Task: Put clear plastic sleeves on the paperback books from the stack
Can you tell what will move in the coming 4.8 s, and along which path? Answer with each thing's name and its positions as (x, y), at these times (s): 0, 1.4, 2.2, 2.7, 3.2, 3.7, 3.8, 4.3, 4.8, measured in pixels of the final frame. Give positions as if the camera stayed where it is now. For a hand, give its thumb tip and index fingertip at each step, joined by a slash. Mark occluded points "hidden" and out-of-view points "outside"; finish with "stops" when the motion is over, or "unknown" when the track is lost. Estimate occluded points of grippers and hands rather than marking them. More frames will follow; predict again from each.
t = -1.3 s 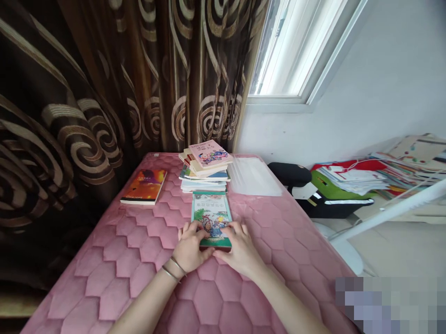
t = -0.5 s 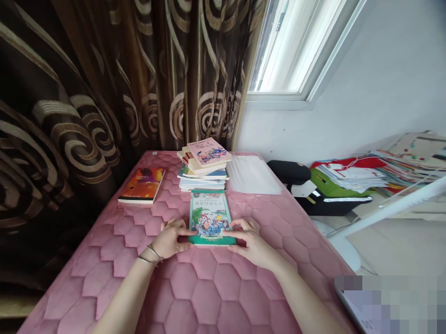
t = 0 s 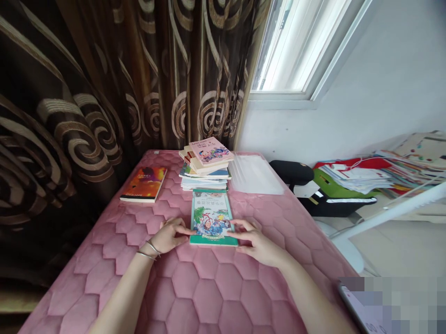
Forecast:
green paperback book in clear sleeve: (213, 217) (213, 217) (213, 216) (210, 222) (212, 227) (216, 209) stops
left hand: (186, 238)/(196, 231) (194, 246)/(201, 237) (201, 246)/(206, 233) (188, 244)/(199, 233) (180, 233)/(182, 216) (189, 218)/(184, 200) (188, 219)/(185, 200) (193, 227)/(199, 214) (203, 224)/(206, 217)
right hand: (237, 249)/(225, 234) (233, 245)/(223, 235) (223, 203)/(221, 198) (220, 197)/(225, 198) (239, 215)/(241, 221) (246, 217)/(244, 221) (246, 217)/(243, 220) (246, 217)/(243, 220) (227, 224)/(227, 220)

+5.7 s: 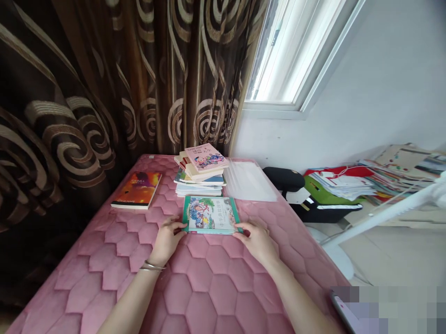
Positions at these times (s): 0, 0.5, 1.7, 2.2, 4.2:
green paperback book in clear sleeve: (211, 214) (210, 216) (210, 215) (210, 215) (208, 229)
left hand: (183, 231)/(187, 225) (179, 232)/(186, 227) (185, 231)/(186, 226) (178, 230)/(185, 227) (191, 224)/(196, 224)
right hand: (236, 232)/(234, 228) (244, 233)/(235, 229) (236, 232)/(234, 225) (240, 232)/(234, 225) (223, 224)/(217, 227)

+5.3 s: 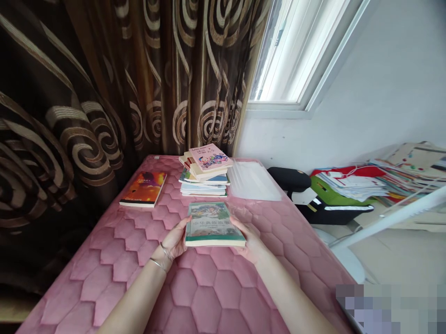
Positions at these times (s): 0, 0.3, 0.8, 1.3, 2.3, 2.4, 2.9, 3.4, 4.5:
green paperback book in clear sleeve: (213, 225) (212, 221) (210, 222) (218, 210) (212, 223) (214, 224) (213, 225) (200, 227) (146, 191)
left hand: (193, 217)/(203, 215) (194, 217)/(202, 216) (196, 219)/(202, 217) (196, 223)/(196, 215) (192, 218)/(191, 220) (193, 219)/(189, 219) (199, 224)/(196, 226) (189, 236)/(183, 234) (130, 209)/(125, 198)
right hand: (229, 218)/(227, 223) (232, 214)/(231, 223) (232, 222)/(227, 226) (230, 222)/(229, 221) (229, 222)/(226, 227) (230, 222)/(226, 224) (228, 223)/(226, 230) (216, 235)/(216, 236) (152, 210)/(155, 194)

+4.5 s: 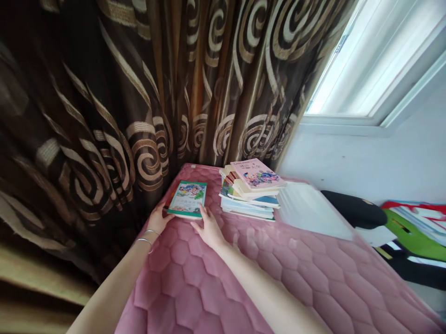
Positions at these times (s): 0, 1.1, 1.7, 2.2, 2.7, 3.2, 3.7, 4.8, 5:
clear plastic book sleeve: hidden hidden hidden hidden (321, 205) (335, 208) (285, 280) (263, 271) (261, 270)
left hand: (172, 215)/(167, 202) (167, 210)/(165, 202) (161, 215)/(158, 205) (227, 252)/(230, 251) (247, 270)/(254, 270) (246, 265)/(253, 264) (248, 264)/(248, 252) (236, 255)/(234, 250) (227, 250)/(228, 245)
right hand: (194, 220)/(198, 204) (198, 219)/(192, 209) (224, 244)/(217, 240) (292, 249)/(283, 245) (312, 221)/(312, 213) (334, 223)/(324, 216) (288, 309)/(272, 284) (285, 271)/(285, 256) (288, 269)/(285, 254)

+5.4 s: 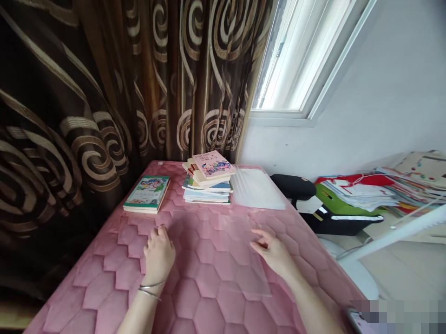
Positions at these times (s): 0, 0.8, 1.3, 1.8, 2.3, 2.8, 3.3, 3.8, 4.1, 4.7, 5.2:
pink paperback book with cartoon cover: (213, 164) (213, 164) (213, 164) (214, 165) (213, 165) (219, 178) (225, 212) (230, 247) (232, 248) (236, 250) (237, 252)
left hand: (168, 239)/(167, 228) (230, 288)/(233, 257) (201, 247)/(204, 233) (195, 244)/(192, 229) (194, 244)/(192, 228) (195, 244)/(192, 228) (188, 233)/(194, 228) (205, 247)/(206, 235) (206, 247)/(206, 234) (220, 284)/(213, 241) (222, 288)/(214, 243)
right hand: (254, 242)/(251, 232) (254, 245)/(246, 243) (221, 188)/(217, 178) (215, 182)/(214, 175) (226, 169)/(232, 173) (227, 184)/(228, 186) (241, 222)/(238, 217) (240, 242)/(255, 261) (243, 245)/(255, 255) (247, 250)/(256, 258) (248, 251)/(258, 259)

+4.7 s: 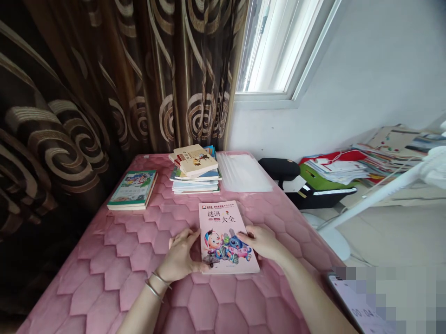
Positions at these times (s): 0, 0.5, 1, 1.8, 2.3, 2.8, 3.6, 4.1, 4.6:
clear plastic book sleeve: (199, 242) (199, 242) (199, 242) (199, 242) (199, 242) (199, 242) (199, 242) (199, 242) (189, 248)
pink paperback book with cartoon cover: (226, 236) (227, 237) (227, 237) (227, 237) (226, 236) (226, 237) (225, 238) (226, 238) (225, 248)
left hand: (211, 270)/(203, 230) (213, 274)/(204, 232) (213, 275)/(204, 231) (209, 287)/(205, 232) (210, 286)/(204, 234) (210, 284)/(203, 230) (216, 269)/(204, 233) (169, 233)/(158, 227) (155, 238)/(154, 241)
right hand: (236, 235)/(245, 241) (237, 235)/(247, 241) (237, 235)/(248, 241) (237, 236)/(247, 242) (238, 233)/(243, 240) (237, 233)/(243, 241) (238, 224)/(241, 230) (237, 226)/(241, 235) (238, 237)/(248, 244)

